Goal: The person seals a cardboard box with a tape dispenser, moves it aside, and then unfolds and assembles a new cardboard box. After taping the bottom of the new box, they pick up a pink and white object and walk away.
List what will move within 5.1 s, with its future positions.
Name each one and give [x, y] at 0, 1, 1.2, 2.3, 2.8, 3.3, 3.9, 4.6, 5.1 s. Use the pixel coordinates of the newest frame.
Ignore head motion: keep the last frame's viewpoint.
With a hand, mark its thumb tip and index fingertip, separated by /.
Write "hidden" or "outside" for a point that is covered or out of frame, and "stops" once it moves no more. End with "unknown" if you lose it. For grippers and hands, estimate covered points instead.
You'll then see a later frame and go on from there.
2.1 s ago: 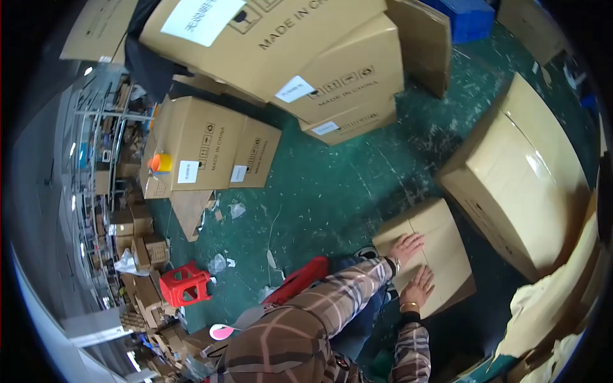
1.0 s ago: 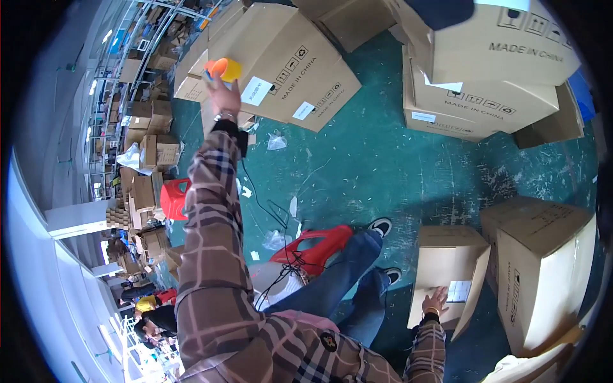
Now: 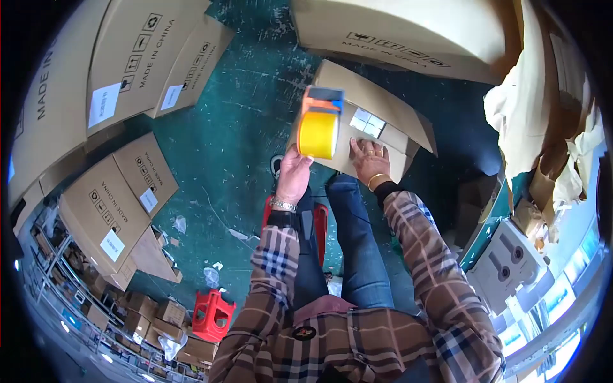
orange and blue tape dispenser: [320, 124] [334, 112] [359, 111] [383, 110] [338, 124] [276, 111] [293, 106] [315, 118] [332, 124]
left hand: [310, 155]/[308, 140] [335, 145]/[329, 134] [355, 139]/[348, 130] [351, 149]/[360, 131] [359, 147]/[363, 128] [366, 148]/[369, 128] [359, 142]/[368, 127] [373, 156]/[378, 142] [314, 105]/[303, 90]
right hand: [358, 163]/[354, 139] [369, 145]/[366, 128] [371, 145]/[366, 130] [367, 119]/[368, 114] [347, 126]/[356, 111] [270, 107]/[282, 91] [288, 106]/[295, 94] [336, 132]/[324, 109] [345, 141]/[331, 119]

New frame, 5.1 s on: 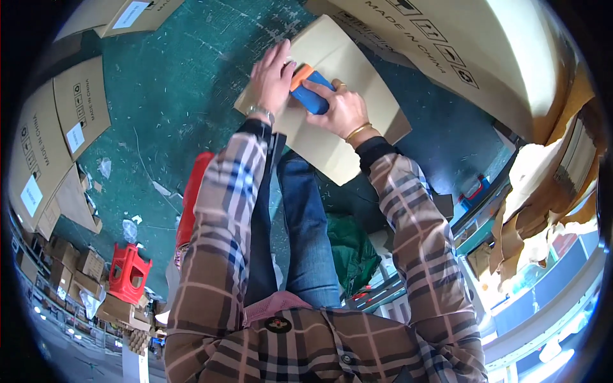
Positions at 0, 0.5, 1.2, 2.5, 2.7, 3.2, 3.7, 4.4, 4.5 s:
orange and blue tape dispenser: [312, 90] [360, 137] [381, 165] [383, 185] [381, 198] [366, 212] [371, 205] [391, 169] [392, 172]
left hand: [293, 61]/[288, 40] [334, 112]/[344, 89] [348, 152]/[365, 143] [353, 153]/[368, 144] [355, 145]/[356, 136] [363, 164]/[360, 174] [379, 130]/[379, 129] [404, 114]/[412, 100] [402, 113]/[413, 96]
right hand: [313, 115]/[307, 84] [359, 160]/[358, 133] [381, 182]/[381, 158] [371, 182]/[393, 182] [357, 207]/[387, 194] [332, 222]/[374, 209] [339, 201]/[372, 198] [367, 162]/[392, 164] [367, 165]/[393, 167]

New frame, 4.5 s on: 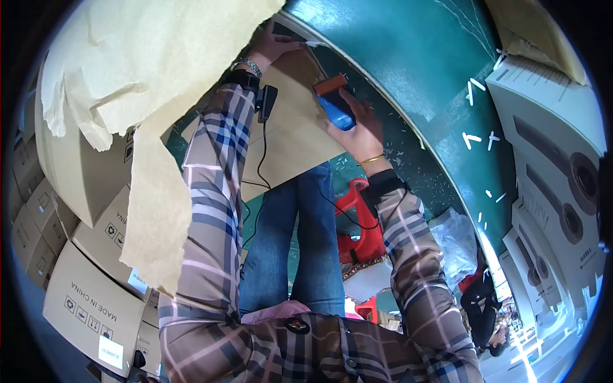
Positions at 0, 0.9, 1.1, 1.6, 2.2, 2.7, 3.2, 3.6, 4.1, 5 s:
orange and blue tape dispenser: [335, 102] [369, 162] [371, 165] [302, 139] [298, 141] [298, 141] [298, 141] [298, 141] [298, 141] [219, 229]
left hand: [296, 48]/[280, 30] [306, 45]/[298, 40] [314, 45]/[307, 43] [322, 46]/[312, 46] [283, 52]/[301, 54] unknown
right hand: [329, 123]/[341, 91] [357, 150]/[367, 140] [361, 170]/[377, 161] [296, 163]/[286, 143] [334, 87]/[333, 88] [364, 142]/[357, 139] [359, 127]/[362, 118] [339, 133]/[342, 127] [309, 167]/[317, 156] [224, 248]/[231, 239]

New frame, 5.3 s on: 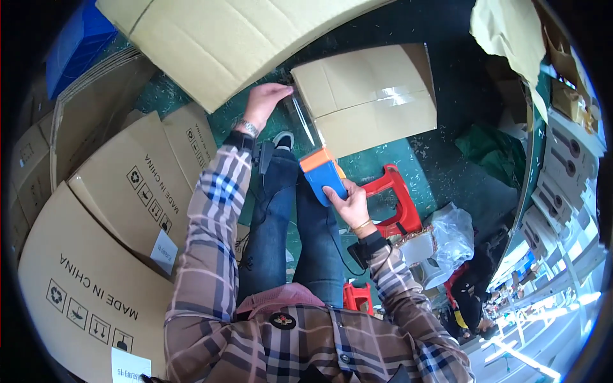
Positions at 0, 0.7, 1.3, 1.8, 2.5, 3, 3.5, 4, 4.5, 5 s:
orange and blue tape dispenser: [324, 175] [314, 142] [323, 155] [338, 187] [373, 166] [389, 106] stops
left hand: [292, 90]/[294, 88] [295, 62]/[287, 55] [303, 64]/[299, 65] [302, 59]/[292, 60] [282, 71]/[279, 69] [318, 171]/[319, 169] [338, 159]/[336, 154] [334, 155]/[333, 154] [318, 88]/[306, 77] [319, 139]/[337, 136]
right hand: [325, 190]/[330, 188] [312, 157]/[320, 157] [324, 165]/[332, 168] [339, 193]/[343, 197] [363, 177]/[369, 181] [391, 115]/[404, 110] [310, 81]/[307, 63] [305, 76]/[304, 69] [310, 86]/[304, 73] [352, 115]/[351, 102]

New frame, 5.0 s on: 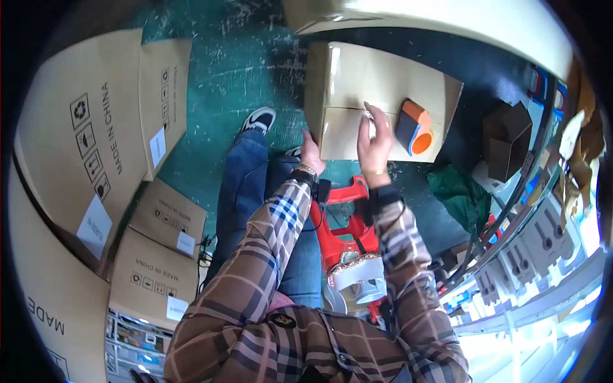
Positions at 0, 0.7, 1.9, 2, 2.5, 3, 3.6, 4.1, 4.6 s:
orange and blue tape dispenser: [414, 128] [403, 148] hidden hidden hidden hidden outside outside hidden
left hand: [301, 128]/[319, 131] [275, 131]/[279, 137] unknown
right hand: [364, 118]/[369, 104] [389, 159]/[399, 161] unknown

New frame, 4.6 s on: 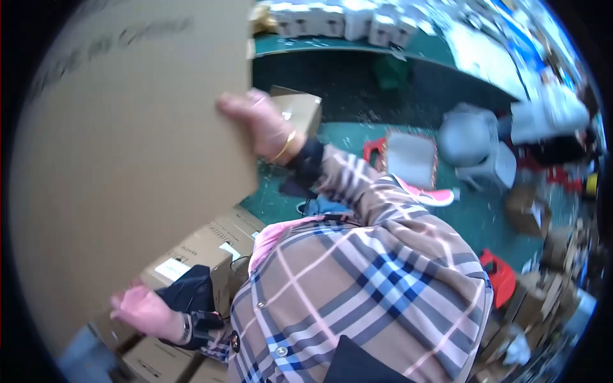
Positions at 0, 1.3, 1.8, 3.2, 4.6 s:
flattened cardboard box: [134, 144] [289, 169] [294, 183] [325, 135] [280, 181]
red stool with cushion and pink-white backrest: [407, 165] [412, 164] [447, 191] [450, 221] [450, 221]
left hand: [118, 319]/[113, 282] [251, 260]/[239, 242] [255, 256]/[246, 242] [193, 307]/[181, 289] [183, 270]/[187, 269]
right hand: [223, 99]/[210, 95] [434, 188]/[442, 181] [492, 213]/[497, 201] [475, 115]/[466, 111] [375, 111]/[372, 118]

